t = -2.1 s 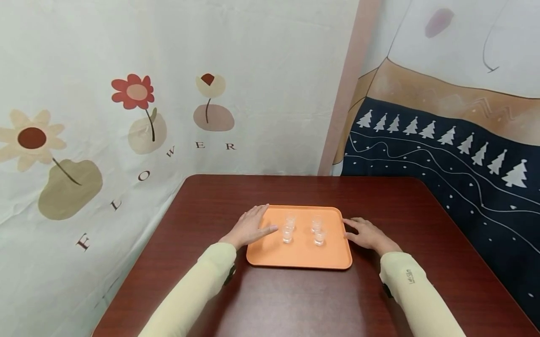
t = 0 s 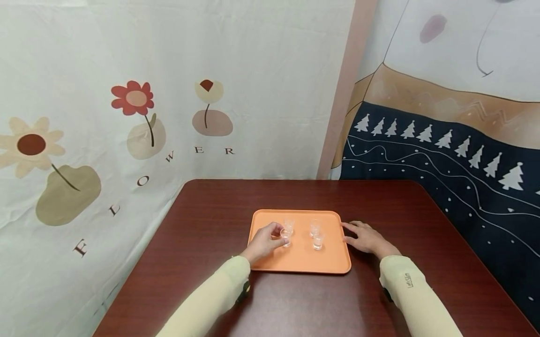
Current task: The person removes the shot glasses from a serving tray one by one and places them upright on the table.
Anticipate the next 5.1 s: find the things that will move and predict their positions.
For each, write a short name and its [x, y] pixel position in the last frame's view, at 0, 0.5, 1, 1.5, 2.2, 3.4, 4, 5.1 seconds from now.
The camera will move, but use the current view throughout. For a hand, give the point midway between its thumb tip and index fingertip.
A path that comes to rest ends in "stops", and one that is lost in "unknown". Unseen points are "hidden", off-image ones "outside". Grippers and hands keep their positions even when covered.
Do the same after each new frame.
clear shot glass: [285, 240] [282, 237] [264, 218] [240, 209] [229, 213] hidden [230, 214] [230, 214]
left hand: [279, 237] [276, 233] [257, 216] [232, 207] [220, 211] [241, 198] [262, 206] [282, 223]

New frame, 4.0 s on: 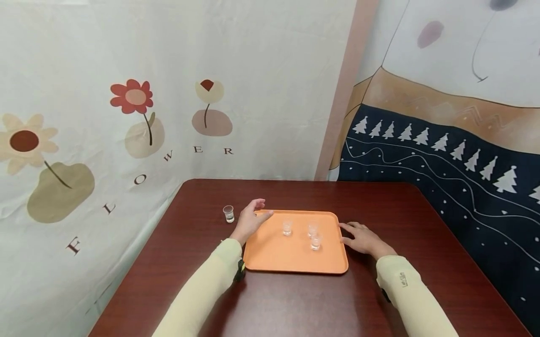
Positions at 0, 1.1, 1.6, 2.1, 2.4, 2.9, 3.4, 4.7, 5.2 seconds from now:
clear shot glass: [287, 228] [287, 228] [287, 228] [286, 226] [280, 224] [267, 220] [254, 220] [227, 224] [227, 223]
left hand: [261, 207] [280, 223] [281, 227] [279, 224] [274, 220] [260, 217] [247, 218] [218, 221] [217, 222]

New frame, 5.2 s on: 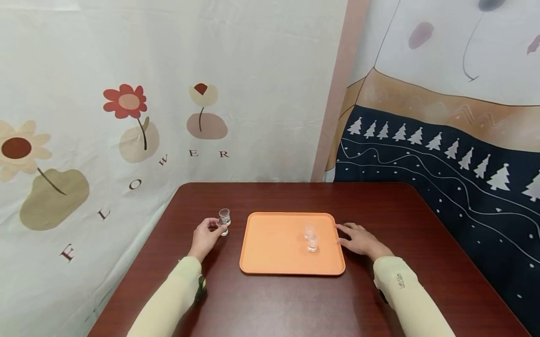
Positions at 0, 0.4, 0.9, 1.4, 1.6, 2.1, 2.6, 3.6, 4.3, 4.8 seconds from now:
clear shot glass: [312, 245] [312, 245] [312, 245] [312, 245] [312, 245] [312, 245] [312, 245] [313, 245] [304, 240] [283, 232]
left hand: [213, 225] [214, 219] [218, 202] [249, 205] [263, 211] [287, 225] [299, 236] [308, 245] [298, 241] [277, 229]

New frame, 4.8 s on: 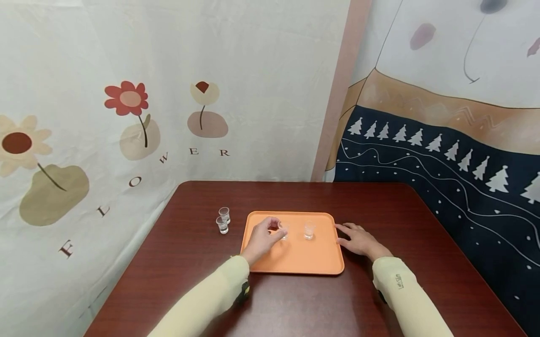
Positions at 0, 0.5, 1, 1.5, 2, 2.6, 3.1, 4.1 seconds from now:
clear shot glass: [283, 231] [256, 230] [236, 232] [220, 236] stops
left hand: [276, 228] [249, 226] [228, 232] [212, 233] [209, 234] [212, 219] [234, 211] [293, 224]

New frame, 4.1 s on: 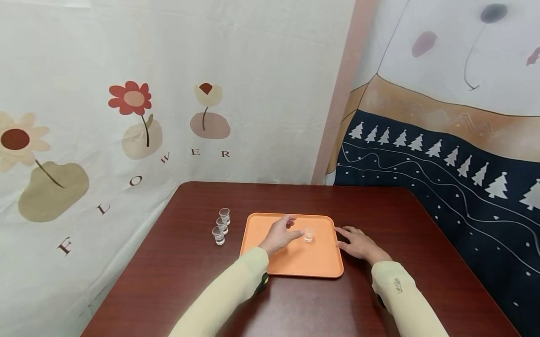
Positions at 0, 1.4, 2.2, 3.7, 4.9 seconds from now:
clear shot glass: [309, 235] [301, 230] [285, 225] [235, 241] [213, 250]
left hand: [293, 226] [295, 228] [278, 222] [229, 241] [206, 249]

